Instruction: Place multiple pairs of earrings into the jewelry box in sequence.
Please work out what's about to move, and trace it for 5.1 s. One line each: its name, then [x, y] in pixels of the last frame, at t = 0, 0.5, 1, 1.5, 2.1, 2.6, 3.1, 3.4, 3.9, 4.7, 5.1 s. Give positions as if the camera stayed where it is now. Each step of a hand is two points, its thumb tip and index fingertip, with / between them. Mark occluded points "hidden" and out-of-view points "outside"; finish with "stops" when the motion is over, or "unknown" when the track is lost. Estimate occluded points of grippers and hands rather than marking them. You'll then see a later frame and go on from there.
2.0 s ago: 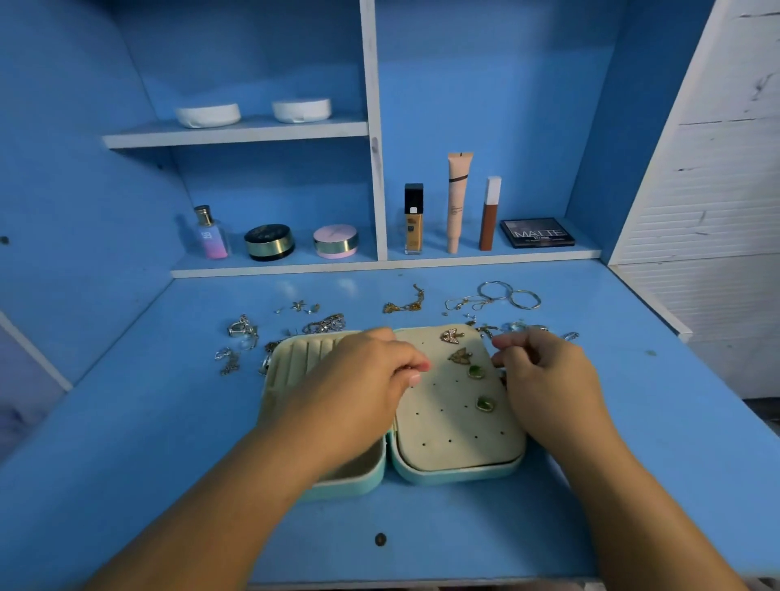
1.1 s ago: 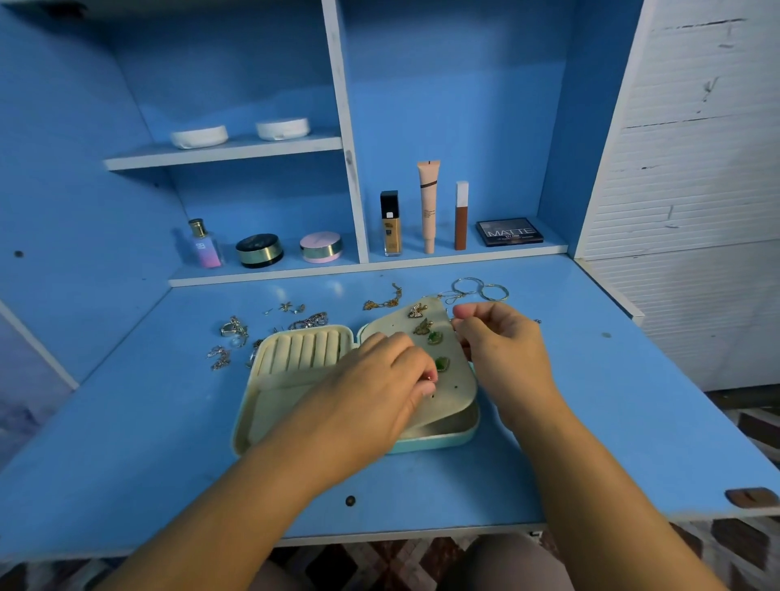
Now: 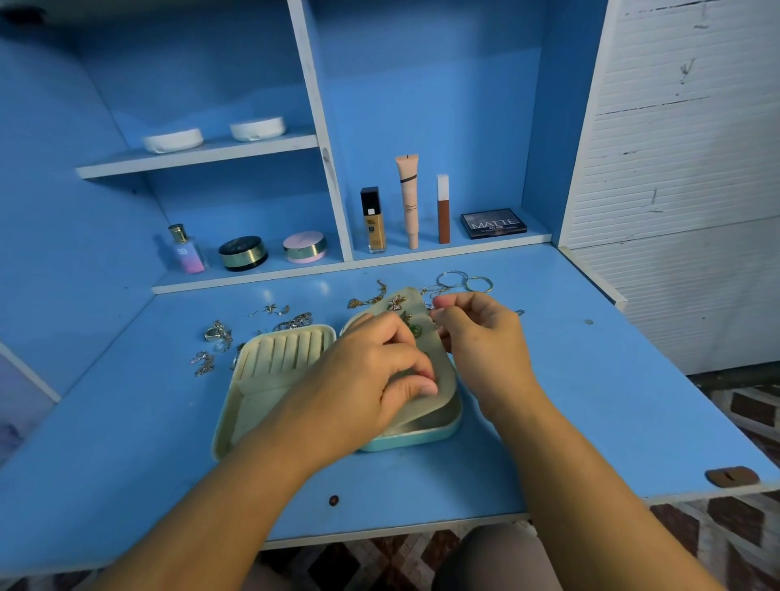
cream perforated earring panel of the jewelry box: [424, 347] [418, 348] [416, 344] [356, 347] [305, 346] [293, 343] [297, 339] [299, 337] [302, 337] stops
left hand: [434, 381]/[433, 378] [428, 381]/[429, 393] [433, 376]/[423, 385] [370, 354]/[379, 290] [303, 355]/[310, 313] [297, 355]/[303, 312] [299, 354]/[300, 311] [305, 356]/[305, 311] [302, 359]/[303, 314] stops
right hand: [439, 311]/[431, 304] [441, 312]/[431, 304] [439, 309]/[432, 304] [406, 328]/[374, 303] [448, 279]/[437, 280] [440, 292]/[439, 294] [436, 297]/[440, 301] [434, 298]/[436, 299] [445, 281]/[453, 286] [456, 281]/[447, 286] [447, 290]/[440, 293]

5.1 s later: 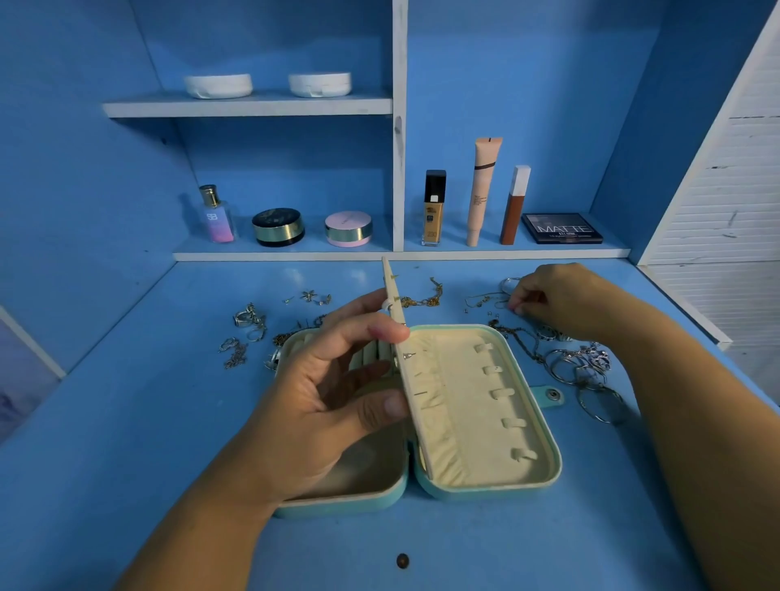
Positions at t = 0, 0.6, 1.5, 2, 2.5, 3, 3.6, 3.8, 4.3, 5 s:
cream perforated earring panel of the jewelry box: [405, 363] [407, 363] [413, 365] [413, 364] [414, 363] [429, 366] [471, 400] stops
left hand: [411, 403]/[407, 335] [411, 398]/[411, 331] [415, 401]/[412, 330] [418, 409]/[414, 334] [423, 405]/[418, 335] [426, 390]/[429, 300] [323, 299]/[324, 276] [310, 292]/[313, 280] [332, 293]/[320, 300] [472, 395]/[482, 405]
right hand: [518, 301]/[508, 302] [488, 298]/[490, 309] [429, 398]/[417, 405] [420, 399]/[409, 408] [420, 400]/[420, 408] [447, 405]/[449, 339] [532, 447]/[526, 406] [532, 450]/[521, 408] [557, 457]/[549, 409] [550, 379]/[528, 387]

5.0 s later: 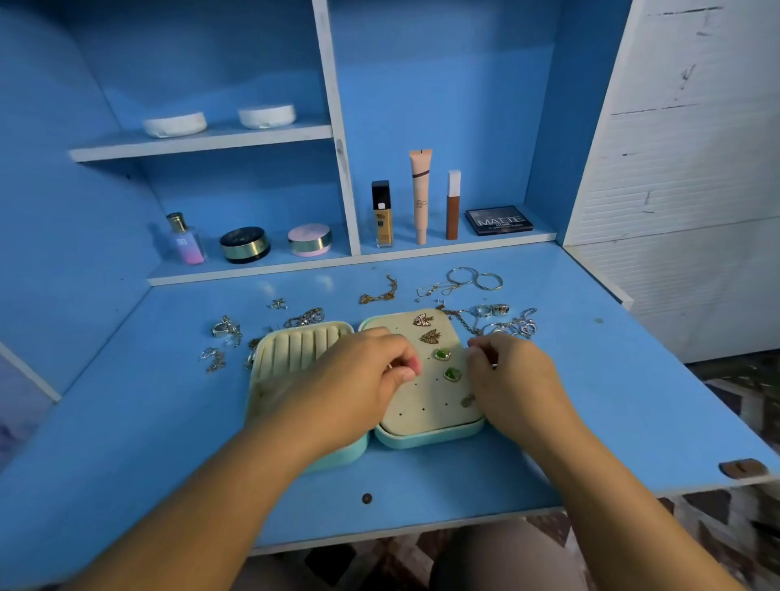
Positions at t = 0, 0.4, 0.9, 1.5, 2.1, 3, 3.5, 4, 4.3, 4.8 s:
cream perforated earring panel of the jewelry box: [427, 374] [428, 363] [421, 354] [421, 353] [422, 352] [422, 356] [421, 354] [426, 360] [419, 353] [373, 340]
left hand: [414, 365]/[422, 372] [424, 378]/[435, 388] [435, 389]/[447, 386] [433, 374]/[455, 378] [439, 375]/[448, 372] [434, 388]/[444, 381] [430, 388]/[448, 385] [436, 385]/[430, 363] [433, 390]/[440, 387] [406, 390]/[383, 373]
right hand: [478, 346]/[465, 356] [473, 319]/[472, 341] [465, 333]/[456, 327] [466, 334]/[457, 325] [464, 336]/[455, 327] [468, 337]/[459, 325] [467, 338]/[458, 326] [468, 340]/[458, 325] [474, 335]/[461, 325] [430, 352]/[398, 338]

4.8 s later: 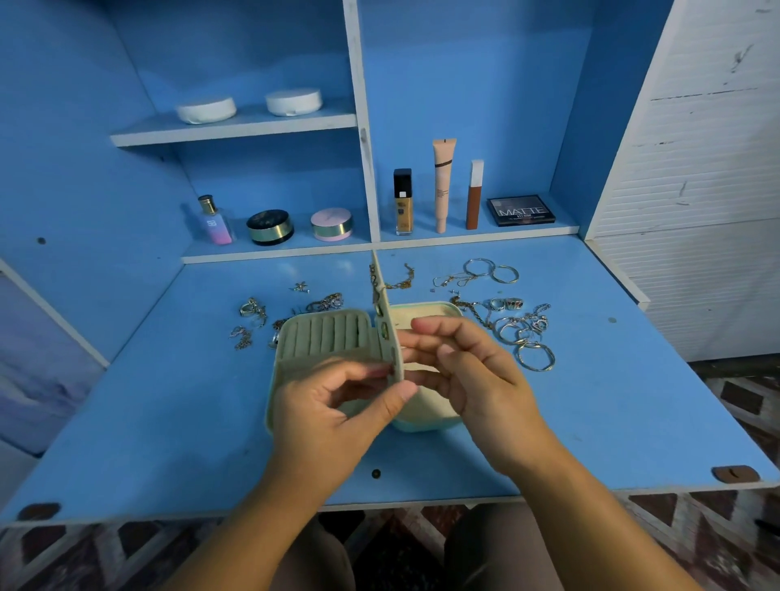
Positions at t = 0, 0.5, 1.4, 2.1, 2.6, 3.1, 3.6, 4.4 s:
cream perforated earring panel of the jewelry box: [388, 331] [368, 328] [364, 326] stops
left hand: [415, 383]/[395, 365] [381, 383]/[377, 386] [371, 381]/[364, 360] [369, 382]/[362, 362] [371, 382]/[363, 362] [372, 381]/[369, 360] stops
right hand: [440, 348]/[410, 334] [412, 311]/[399, 314] [484, 271]/[470, 272] [501, 285]/[508, 290] [442, 271]/[441, 281] [381, 356]/[379, 367] [374, 361]/[374, 367] [380, 348]/[378, 362]

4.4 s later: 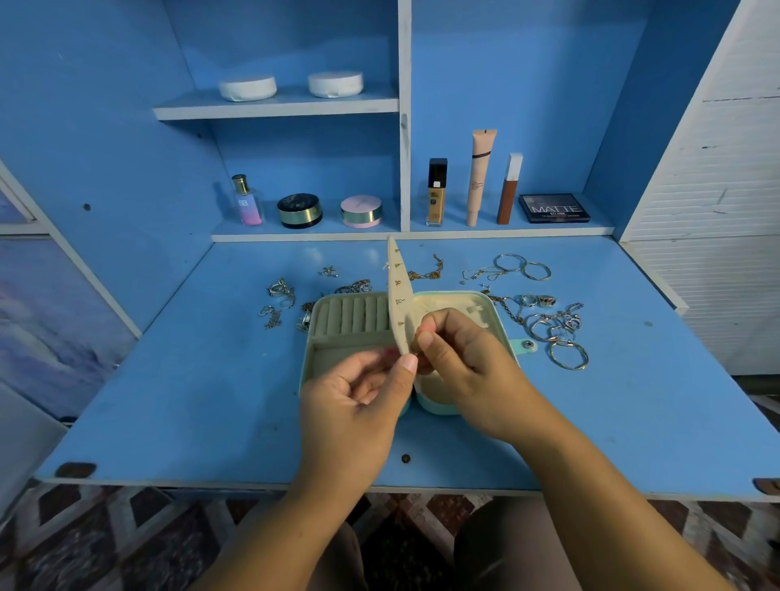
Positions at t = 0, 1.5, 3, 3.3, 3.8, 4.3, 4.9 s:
cream perforated earring panel of the jewelry box: [401, 308] [414, 311] [451, 331] [451, 331] [451, 331] [451, 331] [466, 340]
star-shaped stud earring: [328, 271] [328, 271] [328, 271] [328, 271] [331, 270] [378, 244] [427, 288]
left hand: [412, 362]/[410, 344] [421, 365]/[422, 342] [295, 311]/[301, 291] [290, 282]/[297, 270] [324, 260]/[328, 265] [369, 247]/[366, 249] [424, 296]/[425, 287]
right hand: [419, 333]/[416, 347] [422, 338]/[420, 344] [432, 367]/[426, 342] [437, 367]/[428, 345] [438, 372]/[429, 350] [475, 334]/[463, 316] [517, 309]/[495, 305]

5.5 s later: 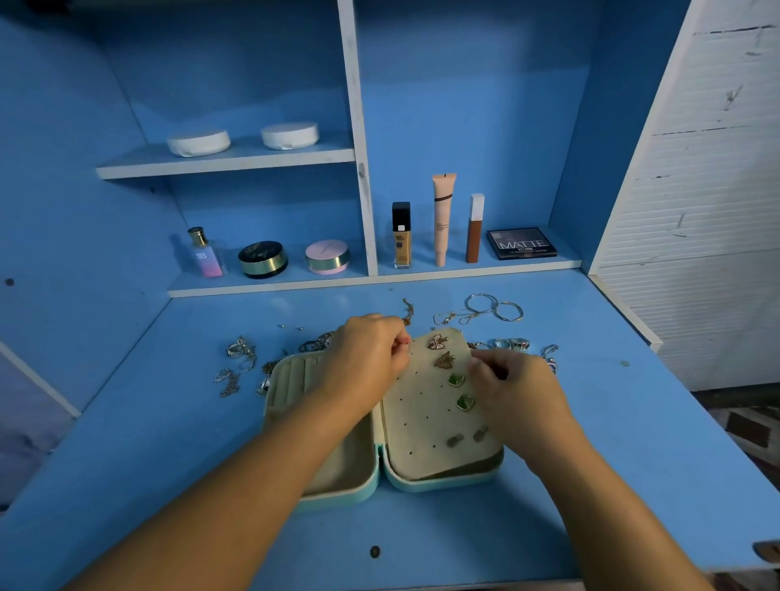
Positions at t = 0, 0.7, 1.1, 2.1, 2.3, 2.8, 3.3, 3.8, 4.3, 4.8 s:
cream perforated earring panel of the jewelry box: [435, 403] [432, 392] [402, 382] [387, 388] [387, 388] [379, 385] [380, 383] [382, 385] stops
star-shaped stud earring: [408, 342] [406, 343] [390, 336] [372, 343] [374, 342] hidden hidden hidden hidden hidden
left hand: [406, 340]/[407, 339] [396, 338]/[397, 319] [389, 345]/[397, 317] [369, 343]/[377, 323] stops
right hand: [475, 360]/[455, 357] [466, 335]/[444, 344] [429, 349]/[394, 356] [453, 325]/[453, 325] [454, 323]/[455, 326] [453, 318]/[461, 324] [391, 324]/[389, 340] [385, 327]/[377, 343] [384, 327]/[371, 344] [377, 327]/[373, 343]

